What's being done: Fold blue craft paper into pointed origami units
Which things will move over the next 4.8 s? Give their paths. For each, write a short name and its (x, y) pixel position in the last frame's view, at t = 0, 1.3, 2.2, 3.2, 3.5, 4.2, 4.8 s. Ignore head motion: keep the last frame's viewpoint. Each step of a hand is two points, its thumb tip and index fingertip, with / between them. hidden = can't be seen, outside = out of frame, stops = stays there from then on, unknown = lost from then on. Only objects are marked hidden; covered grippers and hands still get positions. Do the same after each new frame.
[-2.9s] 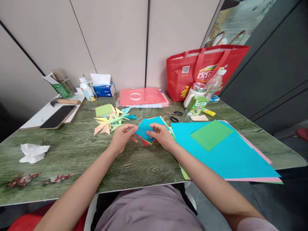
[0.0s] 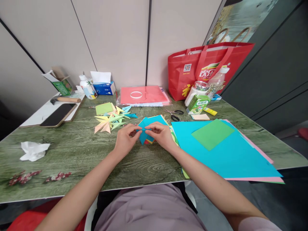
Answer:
blue folded origami piece: (143, 135) (143, 137) (143, 132) (143, 128) (144, 124) stops
left hand: (142, 132)/(143, 130) (144, 132)/(142, 133) (144, 133)/(143, 130) (143, 133)/(146, 130) (144, 131)/(138, 118) (145, 132)/(143, 131) (144, 132)/(141, 131)
right hand: (146, 131)/(145, 129) (144, 133)/(144, 132) (145, 132)/(146, 130) (147, 130)/(147, 126) (146, 130)/(149, 121) (145, 132)/(148, 128) (145, 132)/(146, 131)

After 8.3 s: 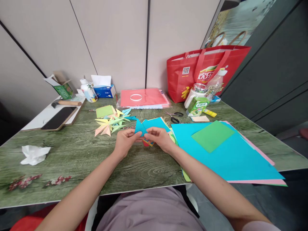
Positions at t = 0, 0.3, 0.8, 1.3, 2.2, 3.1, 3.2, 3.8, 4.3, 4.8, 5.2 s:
blue folded origami piece: (141, 128) (140, 130) (141, 131) (139, 132) (137, 132) (140, 135) (140, 136) (140, 138) (144, 136) stops
left hand: (144, 133)/(143, 134) (145, 135)/(144, 133) (146, 137)/(145, 134) (144, 135)/(142, 134) (141, 133)/(142, 130) (142, 136)/(143, 133) (143, 137)/(144, 134) (145, 138)/(143, 136) (147, 137)/(143, 139) stops
right hand: (145, 136)/(146, 133) (145, 138)/(146, 134) (145, 135)/(145, 136) (145, 134)/(144, 133) (147, 134)/(145, 131) (146, 131)/(146, 137) (145, 133)/(147, 138) stops

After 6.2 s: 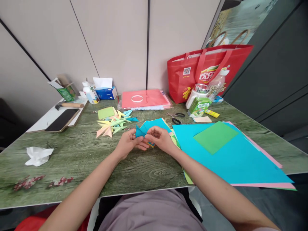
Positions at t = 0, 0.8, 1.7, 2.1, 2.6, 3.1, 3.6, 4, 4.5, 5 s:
blue folded origami piece: (141, 132) (145, 134) (146, 137) (146, 136) (147, 136) (147, 136) (145, 139) (145, 141) (145, 137) (147, 135)
left hand: (147, 139)/(145, 136) (150, 141)/(147, 140) (146, 137)/(143, 142) (145, 136)/(144, 141) (147, 139)/(145, 143) (147, 138)/(145, 142) (146, 139)/(144, 142) (146, 141)/(145, 142) (146, 137)/(145, 137) (147, 139)/(145, 136)

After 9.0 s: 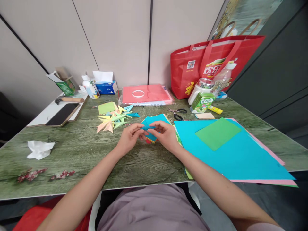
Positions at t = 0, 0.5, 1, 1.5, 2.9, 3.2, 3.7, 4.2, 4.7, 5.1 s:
blue folded origami piece: (147, 128) (146, 127) (147, 129) (147, 131) (147, 129) (147, 129) (120, 116) (119, 110) stops
small blue paper square: (158, 118) (158, 118) (158, 118) (158, 118) (158, 118) (158, 118) (156, 121) (153, 121) (144, 126) (143, 126)
left hand: (146, 130)/(147, 128) (144, 129)/(144, 127) (146, 130)/(144, 129) (150, 134)/(148, 132) (146, 129)/(143, 132) (146, 130)/(144, 136) (129, 116)/(128, 118) (134, 119)/(138, 122) (139, 126)/(137, 128) (137, 126)/(137, 125)
right hand: (148, 131)/(150, 127) (150, 129)/(151, 123) (150, 128)/(150, 125) (149, 129)/(149, 131) (153, 123)/(153, 126) (152, 124)/(153, 127) (149, 135)/(151, 124) (154, 126)/(152, 127) (143, 142)/(142, 136) (143, 145)/(142, 139)

